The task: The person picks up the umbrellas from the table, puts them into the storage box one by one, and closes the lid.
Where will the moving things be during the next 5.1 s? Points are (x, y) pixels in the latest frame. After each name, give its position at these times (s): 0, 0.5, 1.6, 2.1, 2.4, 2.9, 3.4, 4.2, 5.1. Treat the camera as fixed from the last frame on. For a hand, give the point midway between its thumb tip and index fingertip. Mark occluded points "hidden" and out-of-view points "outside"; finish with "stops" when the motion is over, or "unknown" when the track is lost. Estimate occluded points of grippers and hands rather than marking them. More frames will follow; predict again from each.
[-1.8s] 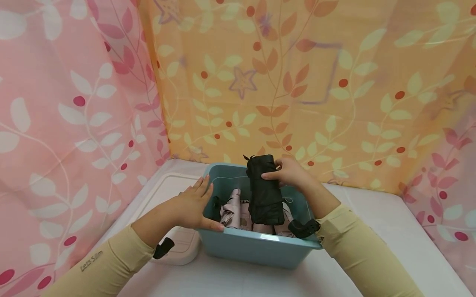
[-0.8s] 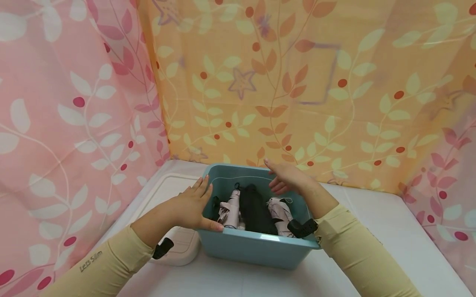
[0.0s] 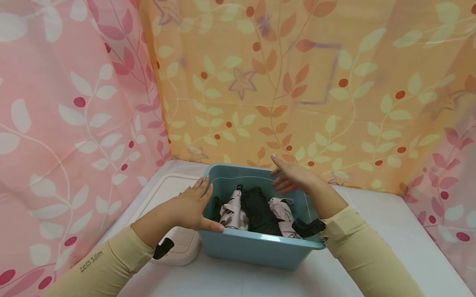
right hand: (271, 166) (294, 158) (313, 213) unknown

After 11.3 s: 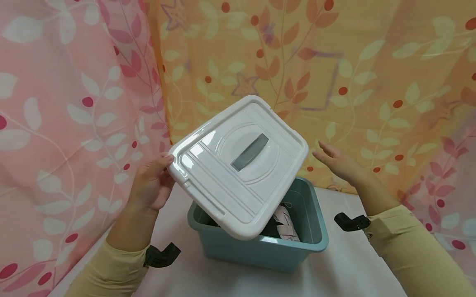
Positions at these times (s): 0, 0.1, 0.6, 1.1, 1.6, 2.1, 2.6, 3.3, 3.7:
white box lid with gray handle: hidden (251, 157) (267, 164) (272, 162) (276, 149) (271, 148) (267, 152) (265, 171) (265, 188)

